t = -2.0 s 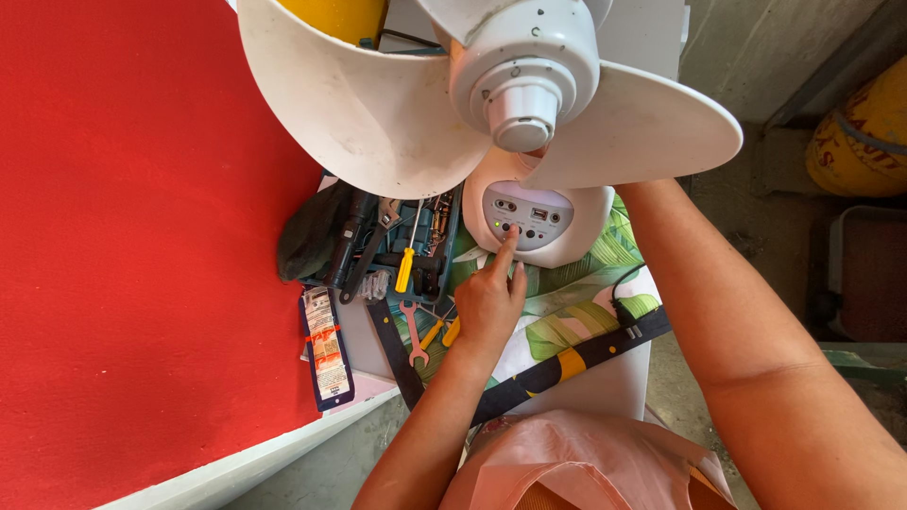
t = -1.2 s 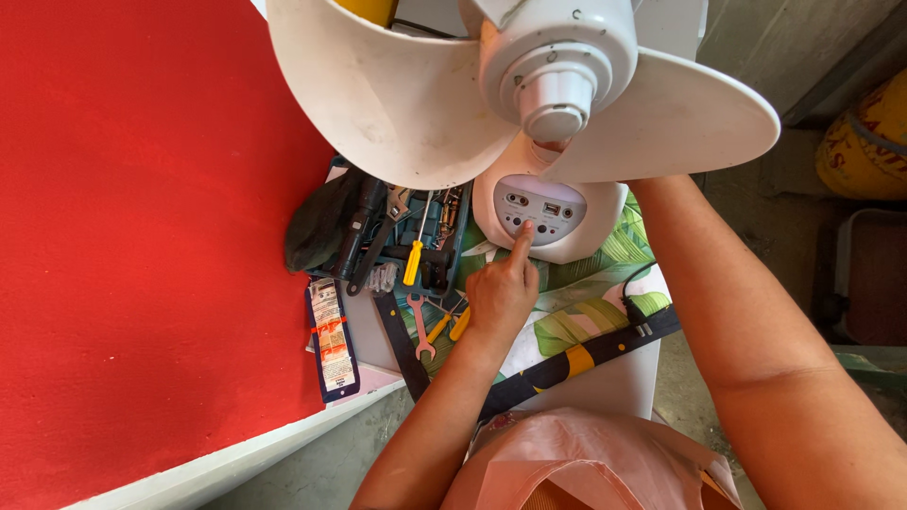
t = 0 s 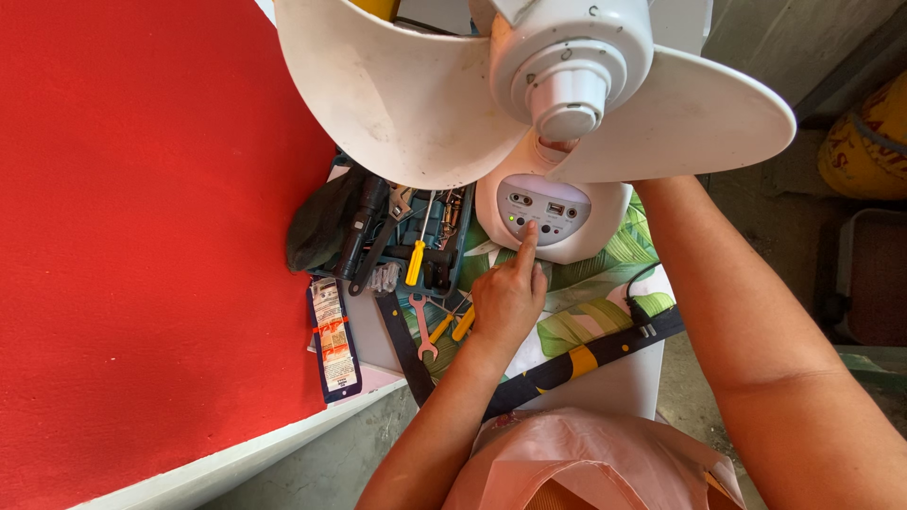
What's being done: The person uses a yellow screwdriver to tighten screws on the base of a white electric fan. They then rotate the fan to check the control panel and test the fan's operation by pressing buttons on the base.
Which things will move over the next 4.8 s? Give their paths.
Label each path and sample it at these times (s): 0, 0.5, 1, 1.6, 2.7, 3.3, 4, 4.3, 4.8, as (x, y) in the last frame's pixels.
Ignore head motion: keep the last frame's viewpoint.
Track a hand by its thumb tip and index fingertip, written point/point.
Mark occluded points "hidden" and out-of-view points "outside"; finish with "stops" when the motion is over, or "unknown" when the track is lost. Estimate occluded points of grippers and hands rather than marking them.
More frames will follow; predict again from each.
white electric fan: (560, 111) (564, 105) (563, 103) (589, 87) (595, 106) (590, 85) (576, 64) stops
left hand: (538, 269)/(531, 221) (537, 270)/(534, 222) (537, 275)/(528, 222) (532, 270)/(518, 226) outside (501, 325)/(490, 288) (580, 162)/(547, 100) (591, 129)/(579, 105) (590, 155)/(554, 104)
right hand: (599, 94)/(586, 81) (588, 98)/(571, 88) (587, 98)/(565, 91) (635, 70)/(587, 57) (566, 127)/(617, 88) (560, 139)/(610, 111) (594, 92)/(562, 133) (594, 95)/(566, 114) (645, 90)/(629, 119)

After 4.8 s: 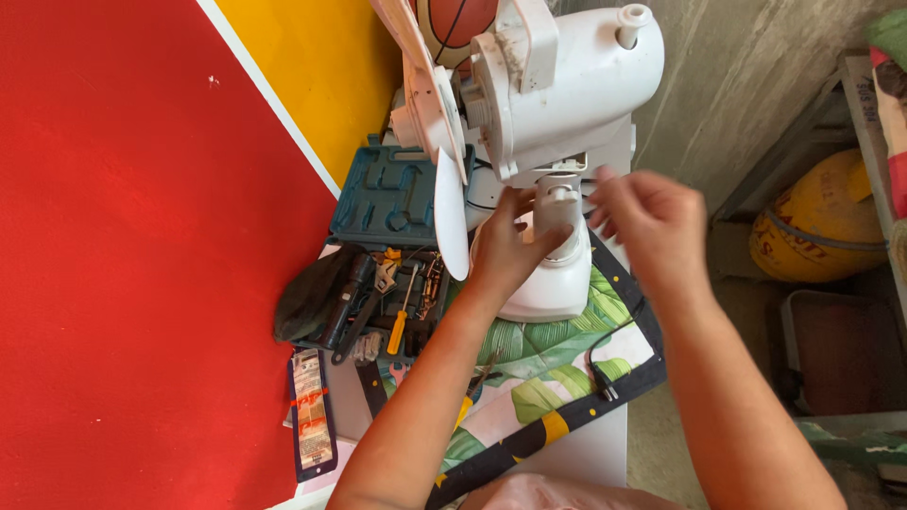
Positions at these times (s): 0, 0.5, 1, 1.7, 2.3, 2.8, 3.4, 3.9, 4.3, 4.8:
white electric fan: (553, 156) (539, 148) (540, 137) (556, 96) (547, 113) (525, 150) (525, 159) stops
left hand: (566, 227)/(533, 188) (503, 137)/(478, 110) (492, 110)/(496, 85) (536, 39)/(534, 61) (574, 154)/(536, 156) (554, 184)/(522, 206) (523, 185)/(545, 216) (552, 195)/(525, 203) (515, 184)/(548, 213) (537, 204)/(527, 196)
right hand: (604, 177)/(594, 199) (575, 86)/(613, 6) (572, 79)/outside outside (587, 45)/outside (556, 103)/(608, 22) (557, 120)/(617, 41) (560, 114)/(623, 31) (560, 114)/(627, 29) (558, 111)/(616, 33)

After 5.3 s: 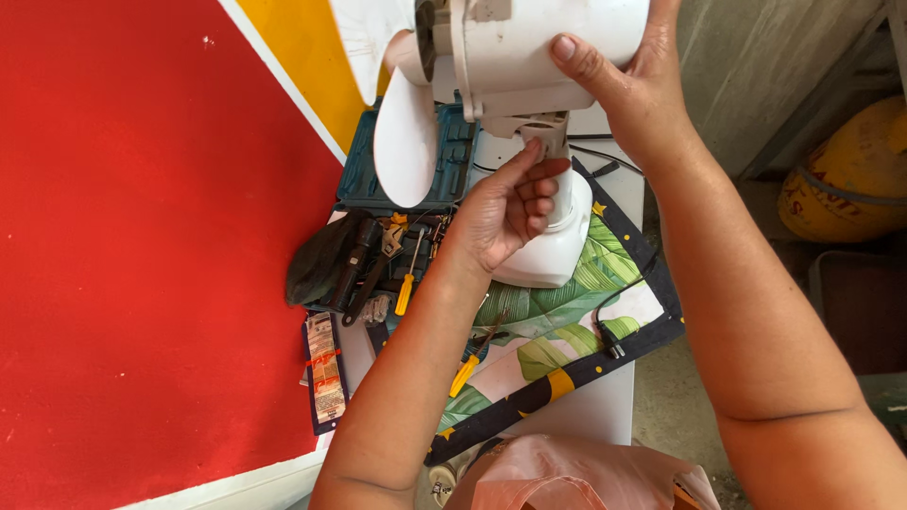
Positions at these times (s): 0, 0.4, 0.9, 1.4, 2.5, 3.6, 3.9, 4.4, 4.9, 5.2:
white electric fan: (531, 113) (510, 111) (510, 111) (495, 119) (484, 93) (502, 108) (500, 109) (508, 124) (517, 143) (522, 141)
left hand: (532, 145)/(559, 168) (540, 156)/(533, 165) (526, 146)/(516, 161) (484, 136)/(483, 145) (469, 102)/(447, 94) (464, 92)/(457, 83) (451, 86)/(453, 84) (448, 221)/(437, 203) (482, 275)/(453, 251) (513, 285)/(472, 240)
right hand: (568, 57)/outside (561, 129)/outside (510, 197)/(536, 152) (490, 205)/(542, 162) (479, 180)/(528, 143) (496, 182)/(510, 144) (492, 178)/(512, 134) (493, 173)/(508, 126) (495, 167)/(518, 133) (500, 190)/(518, 142)

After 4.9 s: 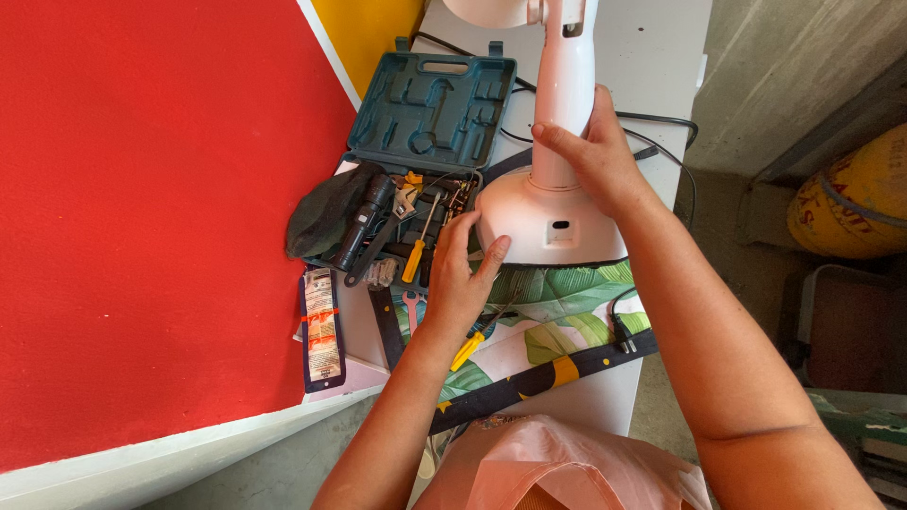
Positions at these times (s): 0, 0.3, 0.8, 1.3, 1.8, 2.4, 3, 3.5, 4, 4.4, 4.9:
white electric fan: (563, 106) (569, 105) (581, 119) (579, 121) (579, 121) (579, 121) (606, 117) (604, 135) (613, 133) (596, 130) (600, 135)
black power cord: (621, 331) (621, 331) (621, 331) (621, 331) (599, 288) (547, 290) (523, 296) (541, 311) stops
left hand: (506, 242)/(477, 213) (535, 257)/(500, 205) (536, 255)/(511, 200) (500, 272)/(489, 240) (569, 314)/(562, 329) (555, 286)/(547, 300) (507, 237)/(498, 230) (524, 238)/(516, 217) (519, 247)/(519, 225) (522, 229)/(518, 219) (527, 231)/(518, 221)
right hand: (539, 128)/(567, 95) (542, 154)/(567, 105) (549, 198)/(585, 126) (644, 288)/(621, 266) (623, 296)/(633, 290) (596, 270)/(606, 246) (568, 176)/(583, 119) (619, 208)/(596, 148) (607, 189)/(616, 159) (614, 194)/(618, 158) (623, 191)/(625, 170)

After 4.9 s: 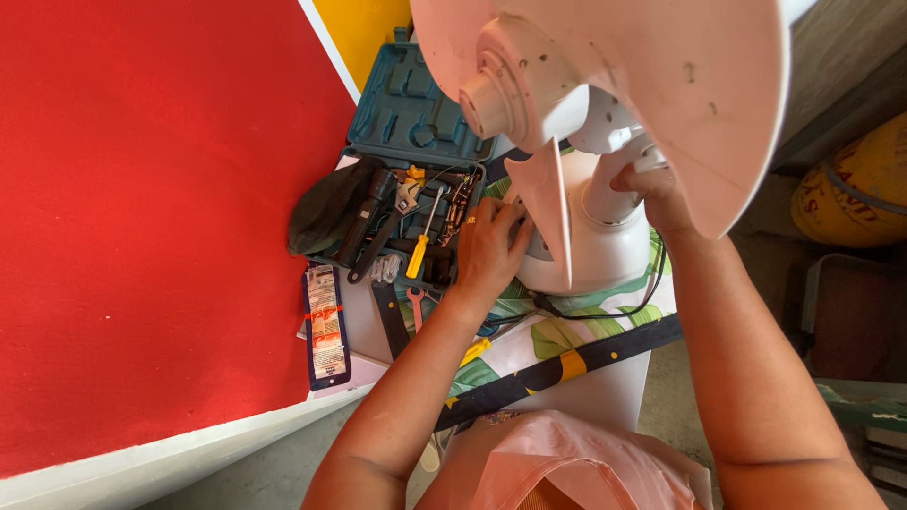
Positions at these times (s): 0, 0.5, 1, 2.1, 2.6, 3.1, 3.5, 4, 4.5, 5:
white electric fan: (602, 127) (616, 122) (649, 127) (642, 126) (657, 144) (650, 161) (655, 166) stops
left hand: (531, 223)/(522, 213) (533, 212)/(522, 213) (525, 236)/(524, 221) (510, 242)/(519, 211) (527, 248)/(518, 210) (532, 253)/(519, 212) (553, 244)/(533, 209) (545, 240)/(535, 216) stops
right hand: (627, 182)/(629, 161) (630, 181)/(627, 157) (652, 168)/(652, 107) (646, 168)/(645, 101) (661, 96)/(679, 47) (637, 104)/(680, 66) (571, 259)/(633, 206) (567, 254)/(635, 198) (575, 256)/(635, 198) (576, 256)/(635, 199)

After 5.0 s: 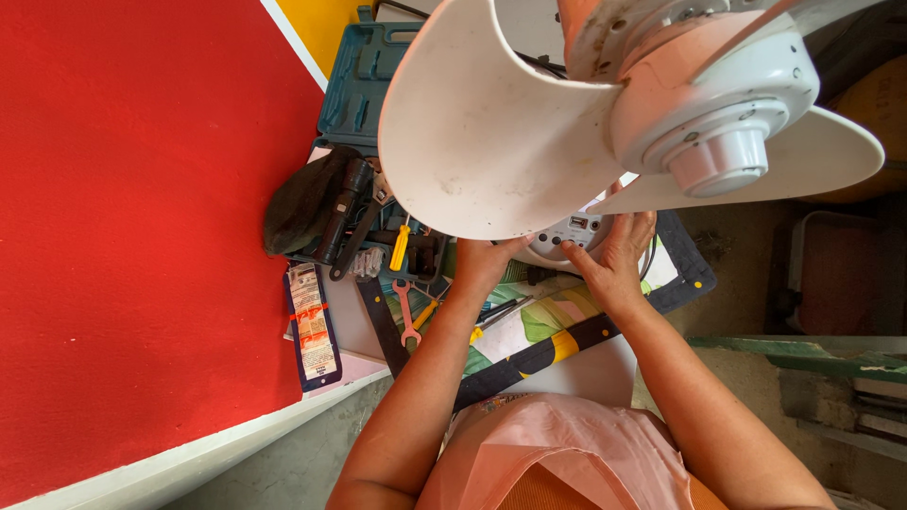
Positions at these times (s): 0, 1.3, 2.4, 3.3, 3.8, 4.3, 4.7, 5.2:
white electric fan: (641, 149) (635, 152) (639, 138) (626, 130) (617, 140) (581, 108) (544, 127) (541, 117)
left hand: (530, 237)/(517, 214) (540, 235)/(520, 213) (543, 237)/(501, 200) (540, 238)/(499, 196) (558, 217)/(518, 162) (636, 107)/(609, 31) (579, 134)/(562, 93) (531, 139)/(510, 90)
right hand: (563, 247)/(619, 185) (562, 247)/(614, 185) (565, 246)/(610, 186) (569, 245)/(607, 189) (589, 170)/(602, 128) (560, 77)/(599, 30) (648, 79)/(639, 56) (638, 65)/(603, 114)

